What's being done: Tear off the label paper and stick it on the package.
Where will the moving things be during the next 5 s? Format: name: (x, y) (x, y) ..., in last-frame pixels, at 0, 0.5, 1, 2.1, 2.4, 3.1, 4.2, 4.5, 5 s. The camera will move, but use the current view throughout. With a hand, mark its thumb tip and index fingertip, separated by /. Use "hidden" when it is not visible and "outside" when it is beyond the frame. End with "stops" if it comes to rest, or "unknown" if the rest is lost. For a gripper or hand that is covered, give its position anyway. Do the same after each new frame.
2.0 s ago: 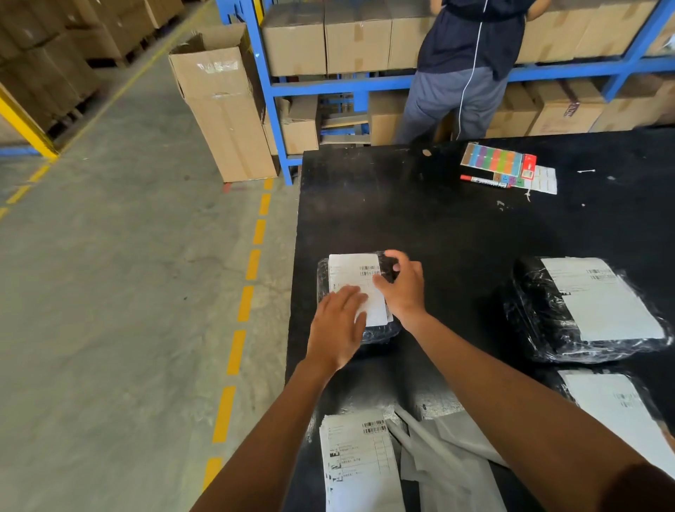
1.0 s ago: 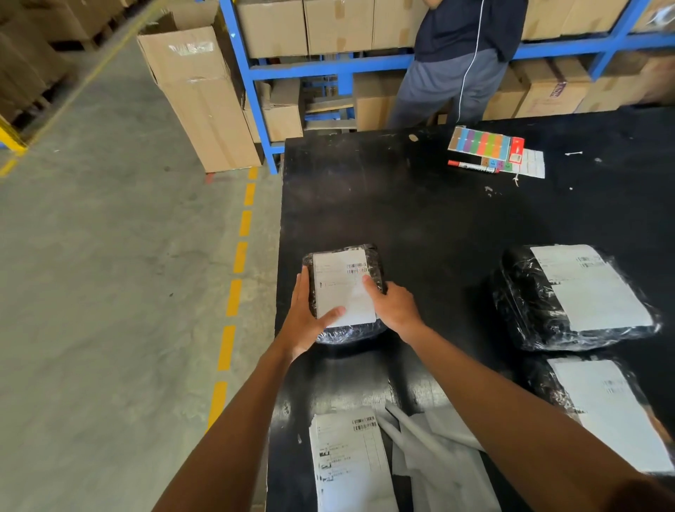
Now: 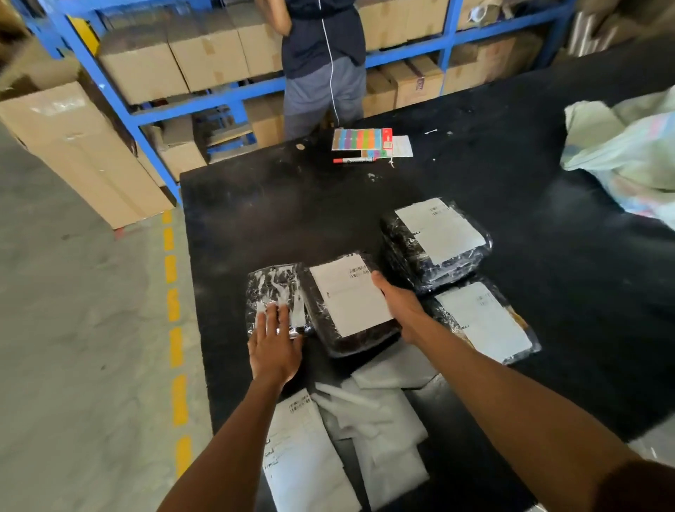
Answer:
black wrapped package with white label: (349, 301) (484, 346) (492, 317) (499, 315) stops
white shipping label: hidden hidden hidden (305, 450) (310, 412) (278, 310) (257, 313) (264, 317) (280, 299)
left hand: (300, 330)/(280, 302) (317, 342)/(303, 311) (322, 353)/(306, 316) (287, 434)/(266, 409) (276, 436)/(262, 413) (272, 299)/(271, 293) (256, 292)/(254, 287) (261, 295)/(256, 286) (273, 278)/(272, 277)
right hand: (370, 270)/(371, 294) (504, 314)/(497, 337) (517, 287)/(520, 304) (308, 424)/(318, 416) (314, 394)/(322, 390) (294, 281)/(292, 274) (287, 277)/(278, 285) (286, 280)/(272, 287) (277, 282)/(277, 289)

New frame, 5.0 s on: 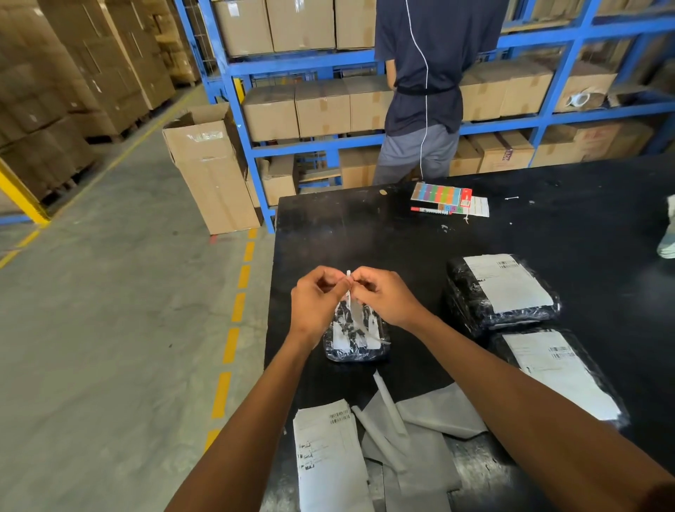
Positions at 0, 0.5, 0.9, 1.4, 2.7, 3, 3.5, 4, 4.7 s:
white shipping label: (349, 301) (350, 288) (341, 274) (330, 298) (356, 309) (352, 310) (353, 318) stops
translucent label backing paper: hidden (362, 312) (362, 309) (403, 318) (422, 431) stops
left hand: (348, 281)/(347, 281) (331, 281)/(334, 280) (326, 277)/(329, 274) (299, 297)/(301, 292) (321, 295)/(328, 297) (333, 319)/(330, 313) (334, 322)/(329, 317) (340, 328)/(328, 309) (345, 301)/(344, 289)
right hand: (350, 286)/(348, 292) (355, 280)/(352, 285) (361, 275)/(363, 282) (441, 322)/(427, 314) (380, 300)/(377, 299) (371, 306)/(371, 302) (372, 323)/(370, 313) (369, 327)/(374, 306) (365, 298)/(364, 288)

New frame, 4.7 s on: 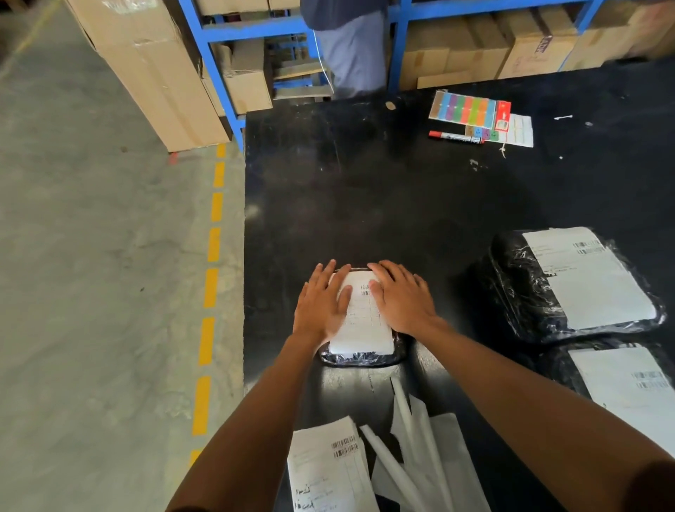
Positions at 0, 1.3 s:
small black wrapped package: (362, 317) (472, 345)
white shipping label: (360, 312) (481, 349)
left hand: (346, 285)/(345, 264) (436, 416)/(423, 387)
right hand: (374, 280)/(372, 262) (527, 321)/(524, 310)

